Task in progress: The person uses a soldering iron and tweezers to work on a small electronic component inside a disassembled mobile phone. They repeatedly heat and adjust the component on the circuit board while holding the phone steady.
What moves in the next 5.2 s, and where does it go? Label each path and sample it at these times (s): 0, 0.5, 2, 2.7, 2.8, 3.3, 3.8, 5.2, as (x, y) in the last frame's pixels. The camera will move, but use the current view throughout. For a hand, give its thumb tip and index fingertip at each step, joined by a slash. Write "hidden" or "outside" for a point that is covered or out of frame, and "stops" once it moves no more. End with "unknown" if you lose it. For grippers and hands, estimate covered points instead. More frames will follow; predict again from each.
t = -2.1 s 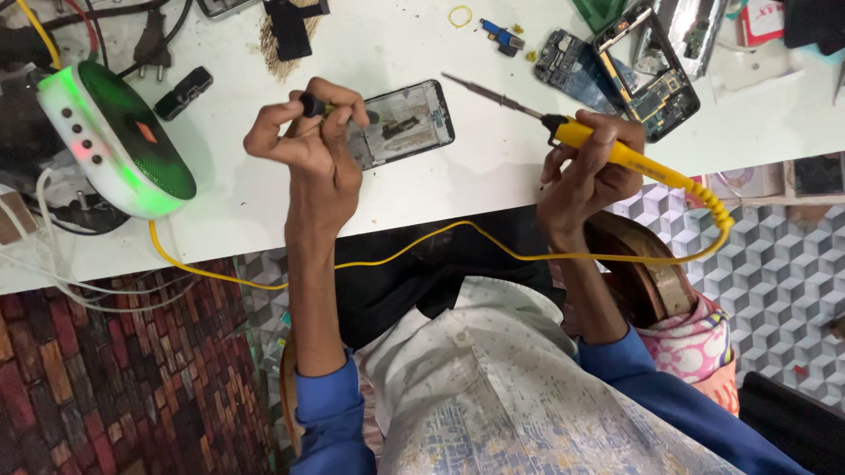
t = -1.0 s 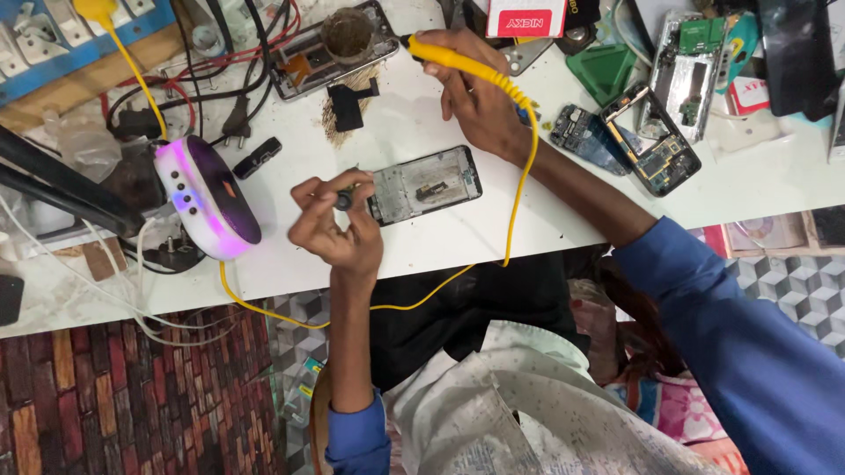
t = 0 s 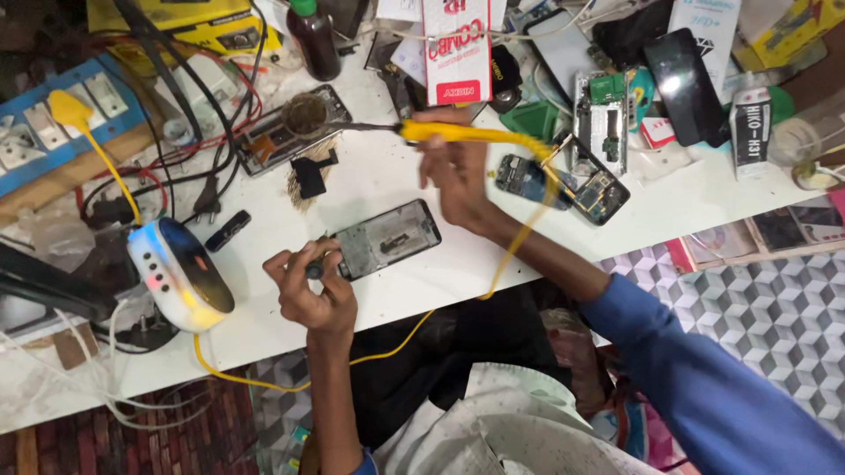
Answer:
yellow soldering iron: (436, 132) (553, 192) (526, 205) (530, 201) (527, 200) (523, 204) (516, 201) (514, 200)
black-handled screwdriver: (318, 268) (304, 246) (336, 227) (342, 225) (346, 227) (349, 226) (352, 234) (351, 242)
left hand: (320, 254)/(308, 248) (314, 243)/(302, 227) (343, 229)/(349, 214) (351, 227)/(356, 214) (353, 228)/(360, 214) (358, 228)/(352, 194) (357, 230)/(349, 196) (358, 236)/(356, 201)
right hand: (436, 141)/(424, 123) (576, 187)/(553, 181) (538, 193)/(522, 200) (543, 187)/(527, 197) (541, 185)/(526, 197) (524, 188)/(516, 199) (518, 188)/(510, 196) (518, 184)/(510, 192)

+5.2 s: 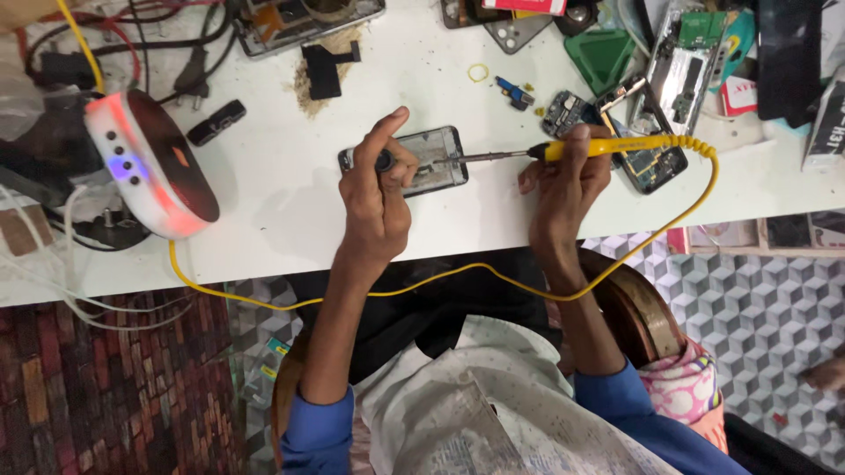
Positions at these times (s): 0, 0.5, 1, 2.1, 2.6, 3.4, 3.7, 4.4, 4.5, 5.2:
yellow soldering iron: (574, 149) (570, 150) (567, 151) (515, 158) (476, 135) (491, 135) (506, 117) (565, 95) (564, 65) (442, 2)
black-handled screwdriver: (387, 162) (389, 161) (389, 162) (388, 160) (389, 162) (385, 157) (384, 161) (383, 163) (388, 159) (407, 160)
left hand: (397, 157)/(401, 112) (400, 157)/(403, 111) (399, 161)/(406, 114) (399, 158)/(406, 113) (398, 156)/(405, 113) (396, 155)/(398, 111) (395, 159)/(399, 113) (394, 163)/(401, 115) (397, 159)/(404, 113) (419, 156)/(426, 111)
right hand: (587, 131)/(571, 138) (584, 131)/(568, 140) (577, 132)/(563, 141) (483, 148)/(491, 145) (445, 137)/(442, 123) (458, 132)/(462, 118) (470, 104)/(486, 128) (557, 82)/(550, 79) (561, 56)/(549, 53) (431, 18)/outside

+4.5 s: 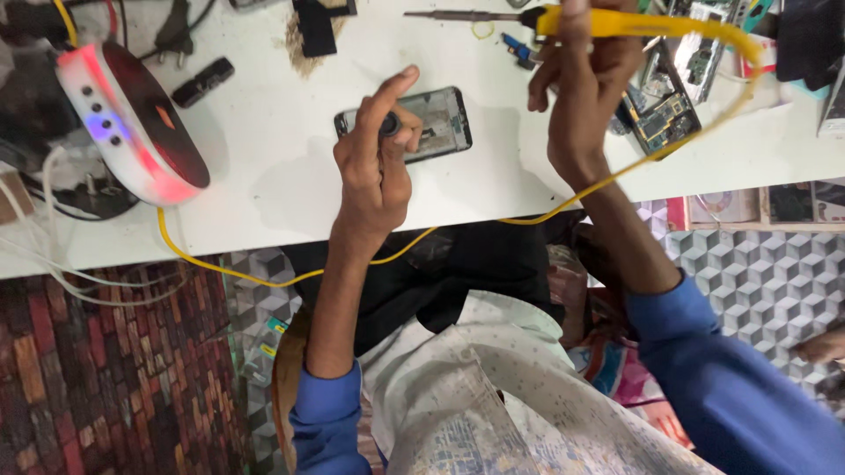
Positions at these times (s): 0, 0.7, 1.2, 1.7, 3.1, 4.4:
yellow soldering iron: (581, 22) outside outside outside (589, 141) (584, 141)
black-handled screwdriver: (391, 125) (412, 126) (411, 134) (409, 129) (414, 125) (367, 128)
left hand: (401, 125)/(408, 75) (424, 122)/(432, 72) (423, 129)/(433, 78) (419, 122)/(426, 73) (430, 123)/(422, 75) (387, 125)/(380, 82)
right hand: (579, 12)/(565, 10) outside outside outside (601, 121)/(581, 137) (602, 122)/(579, 139)

